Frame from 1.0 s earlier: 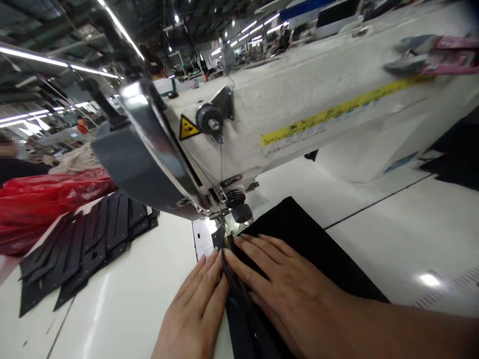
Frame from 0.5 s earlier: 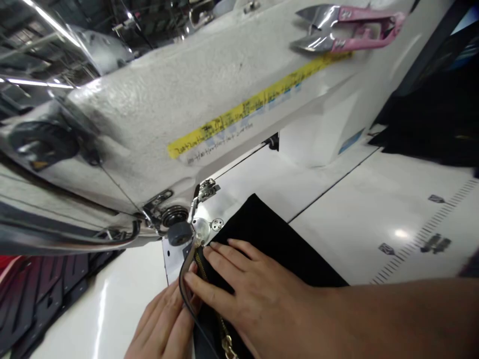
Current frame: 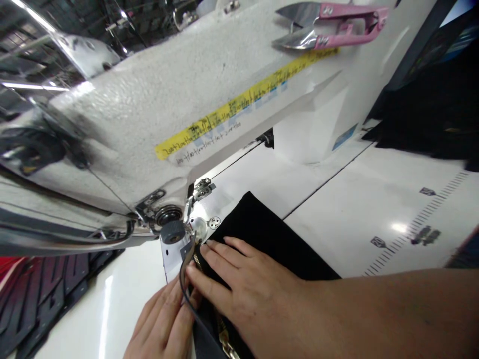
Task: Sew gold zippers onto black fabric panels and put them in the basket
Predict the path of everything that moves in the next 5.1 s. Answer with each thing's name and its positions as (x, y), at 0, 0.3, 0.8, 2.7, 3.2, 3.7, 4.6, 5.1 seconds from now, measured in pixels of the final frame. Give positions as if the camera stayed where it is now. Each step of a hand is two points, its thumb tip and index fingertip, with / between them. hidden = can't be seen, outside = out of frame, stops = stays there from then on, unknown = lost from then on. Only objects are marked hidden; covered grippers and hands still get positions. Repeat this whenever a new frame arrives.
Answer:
black fabric panel with gold zipper: (258, 249) (254, 270) (236, 272) (245, 279) (239, 277) (230, 256) (219, 224) (223, 239)
right hand: (215, 327)/(189, 268) (223, 315)/(192, 279) (232, 295)/(191, 275) (250, 358)/(216, 358) unknown

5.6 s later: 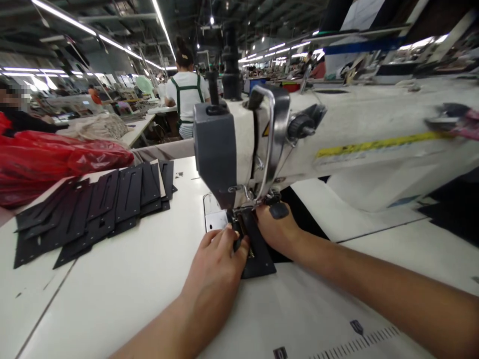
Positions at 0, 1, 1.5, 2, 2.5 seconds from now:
black fabric panel with gold zipper: (273, 237) (282, 224) (284, 209) (281, 206) (281, 205)
left hand: (238, 255)/(251, 242) (246, 256)/(250, 254) (235, 235)/(240, 232) stops
right hand: (252, 212)/(250, 219) (267, 255)/(251, 260) (254, 228)/(246, 239) (255, 224)/(244, 234) (254, 223)/(248, 234)

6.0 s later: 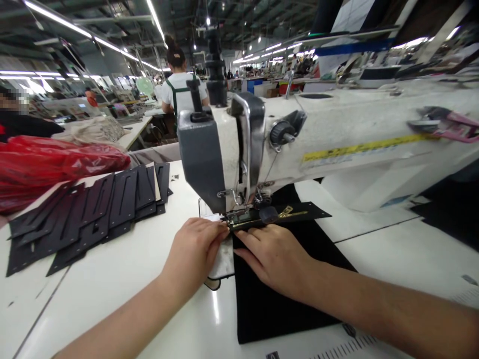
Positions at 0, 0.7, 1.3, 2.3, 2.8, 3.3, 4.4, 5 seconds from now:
black fabric panel with gold zipper: (284, 254) (285, 254) (278, 250) (277, 243) (268, 274) (272, 288) (261, 286) (260, 298)
left hand: (224, 232)/(230, 232) (230, 240)/(234, 240) (228, 231)/(230, 235) (223, 257)/(233, 249) (262, 317)/(274, 289) (254, 253)/(263, 242) (237, 247)/(240, 239) (248, 254)/(254, 255)
right hand: (239, 247)/(235, 237) (247, 235)/(237, 231) (244, 230)/(238, 229) (278, 296)/(264, 260) (324, 291)/(288, 281) (306, 265)/(288, 258) (305, 287)/(287, 272) (285, 323)/(267, 300)

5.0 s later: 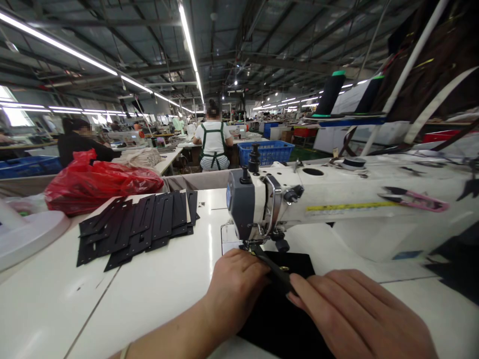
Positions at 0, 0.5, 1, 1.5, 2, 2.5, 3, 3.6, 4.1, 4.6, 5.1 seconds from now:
black fabric panel with gold zipper: (278, 304) (304, 310) (307, 302) (301, 306) (305, 303) (295, 303) (301, 314) (301, 309) (303, 305) (304, 303) (296, 288)
left hand: (269, 274)/(274, 277) (257, 300)/(275, 295) (254, 285)/(260, 285) (252, 278)/(258, 281) (252, 280)/(256, 282) (245, 279)/(254, 256) (249, 279)/(258, 265) (250, 278)/(257, 262) (249, 278)/(260, 268) (257, 283)/(261, 280) (254, 276)/(261, 273)
right hand: (296, 311)/(284, 299) (291, 265)/(281, 252) (304, 235)/(292, 229) (300, 253)/(289, 248) (292, 241)/(294, 245) (281, 262)/(275, 253) (270, 274)/(259, 254) (270, 270)/(258, 251) outside/(273, 344) (298, 358)/(273, 350) (288, 324)/(268, 328)

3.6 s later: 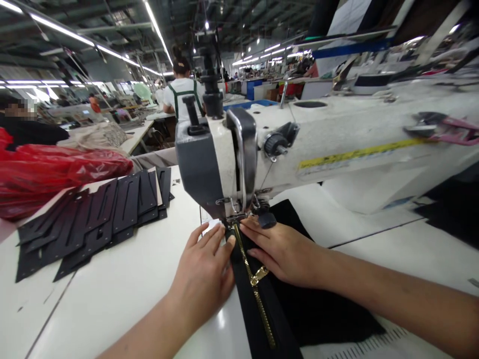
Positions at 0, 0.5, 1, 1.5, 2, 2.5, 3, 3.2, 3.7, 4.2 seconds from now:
black fabric panel with gold zipper: (288, 284) (291, 281) (293, 281) (283, 263) (279, 248) (274, 240) (271, 241) (267, 244) (263, 235) (263, 236)
left hand: (230, 260)/(238, 239) (228, 260)/(241, 247) (236, 267)/(244, 260) (233, 260)/(243, 252) (231, 247)/(240, 240) (230, 236)/(236, 236) (235, 258)/(244, 247) (229, 254)/(240, 244) (232, 258)/(246, 242) (235, 261)/(245, 245)
right hand: (252, 247)/(238, 227) outside/(258, 331) (287, 354)/(259, 338) (275, 312)/(252, 313) (259, 282)/(242, 284) (255, 267)/(241, 264) (250, 245)/(243, 241) (246, 231)/(247, 236) (244, 227)/(247, 223) (250, 219)/(249, 220)

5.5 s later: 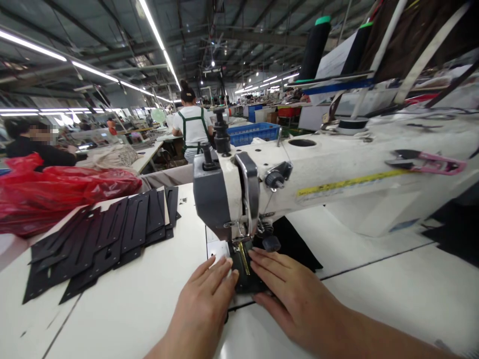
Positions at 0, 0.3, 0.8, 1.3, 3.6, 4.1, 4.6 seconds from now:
black fabric panel with gold zipper: (277, 254) (276, 251) (275, 248) (269, 241) (295, 261) (291, 279) (292, 286)
left hand: (231, 285)/(243, 274) (235, 289)/(245, 282) (233, 279)/(243, 272) (232, 264)/(239, 259) (229, 298)/(250, 301) (316, 327)/(327, 316) (231, 281)/(239, 276)
right hand: (261, 287)/(247, 263) (262, 287)/(245, 267) (259, 277)/(243, 262) (251, 256)/(241, 256) unknown

